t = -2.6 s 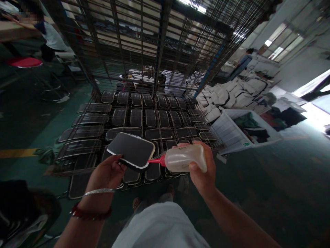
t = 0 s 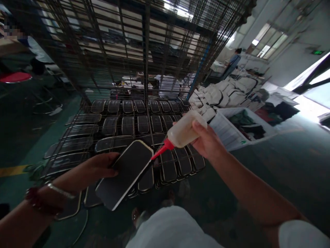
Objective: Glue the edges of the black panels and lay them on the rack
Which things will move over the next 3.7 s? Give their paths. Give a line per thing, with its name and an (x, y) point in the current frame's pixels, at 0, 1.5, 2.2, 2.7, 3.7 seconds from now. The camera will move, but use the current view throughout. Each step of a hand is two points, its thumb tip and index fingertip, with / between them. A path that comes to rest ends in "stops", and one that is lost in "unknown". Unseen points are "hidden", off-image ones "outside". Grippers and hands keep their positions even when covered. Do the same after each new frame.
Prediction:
glue bottle with red nozzle: (185, 131) (186, 137) (169, 154) (155, 171) (130, 150)
black panel with white edge: (125, 174) (131, 181) (124, 177) (115, 176) (108, 182)
left hand: (118, 176)/(129, 154) (130, 176)/(135, 163) (125, 169)/(131, 158) (115, 167)/(122, 156) (100, 178)/(106, 164)
right hand: (193, 122)/(184, 121) (193, 130)/(192, 129) (175, 147)/(175, 143) (162, 169)/(163, 150) (131, 146)/(142, 136)

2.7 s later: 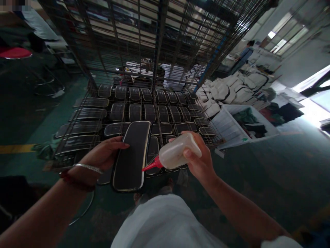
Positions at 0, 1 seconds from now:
glue bottle with red nozzle: (176, 152) (151, 132)
black panel with white edge: (132, 156) (126, 161)
left hand: (132, 148)/(137, 139) (118, 156)/(123, 144)
right hand: (185, 150)/(183, 134) (155, 127)/(161, 120)

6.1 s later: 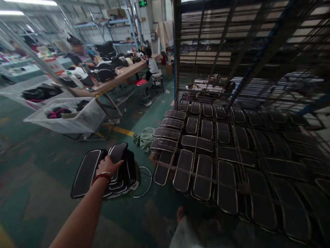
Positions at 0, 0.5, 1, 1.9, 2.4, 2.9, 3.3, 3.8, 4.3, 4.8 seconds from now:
black panel with white edge: (115, 158) (111, 153) (206, 185) (220, 212) (216, 206) (213, 200) (214, 190) (218, 198) (225, 204) (221, 205)
left hand: (123, 159)/(109, 158) (116, 146)/(106, 145) (211, 174)/(202, 165) (219, 190)/(217, 178) unknown

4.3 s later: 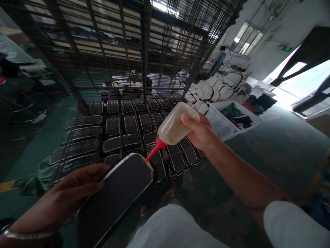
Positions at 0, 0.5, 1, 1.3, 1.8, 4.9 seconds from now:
glue bottle with red nozzle: (175, 125) (177, 129) (182, 133) (183, 128) (176, 136) (146, 175)
black panel with white edge: (113, 199) (117, 200) (117, 194) (121, 191) (120, 191) hidden
left hand: (113, 184)/(115, 172) (114, 187)/(118, 175) (111, 180)/(113, 166) (117, 176)/(115, 163) (120, 172)/(117, 161) unknown
right hand: (181, 115)/(177, 115) (184, 118)/(179, 119) (188, 122)/(183, 125) (189, 118)/(186, 122) (181, 126)/(180, 128) (158, 162)/(149, 160)

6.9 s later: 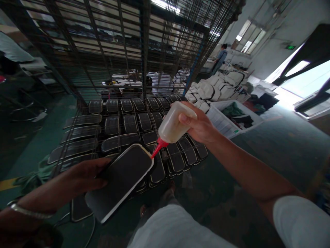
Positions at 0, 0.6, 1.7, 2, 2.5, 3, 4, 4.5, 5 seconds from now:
glue bottle with red nozzle: (174, 123) (178, 123) (170, 143) (166, 153) (169, 171) (168, 173) (165, 166) (164, 174) (160, 179)
black panel with white edge: (121, 182) (120, 182) (119, 183) (120, 184) (119, 182) (116, 184) (116, 182) (111, 171) hidden
left hand: (103, 182)/(117, 156) (115, 182)/(121, 169) (117, 177)/(121, 164) (118, 176)/(121, 162) (118, 175)/(117, 161) (112, 177)/(112, 165) (111, 175)/(111, 163) (101, 171)/(104, 159) unknown
right hand: (180, 114)/(173, 109) (185, 113)/(182, 115) (176, 134)/(175, 133) (171, 147)/(169, 140) (177, 166)/(173, 149) (175, 169)/(171, 150) (171, 161)/(168, 146) (172, 171)/(171, 156) (169, 165)/(166, 156)

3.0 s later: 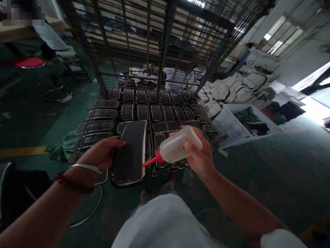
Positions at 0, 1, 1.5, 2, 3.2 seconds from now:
glue bottle with red nozzle: (178, 146) (175, 142) (173, 150) (169, 153) (170, 139)
black panel with white edge: (130, 153) (130, 152) (127, 144) hidden (138, 151)
left hand: (128, 147)/(129, 138) (128, 145)/(128, 136) (119, 142)/(122, 133) unknown
right hand: (185, 142)/(182, 129) (182, 137)/(179, 127) (181, 147)/(181, 137) (179, 141)/(176, 137) (179, 127)/(175, 128)

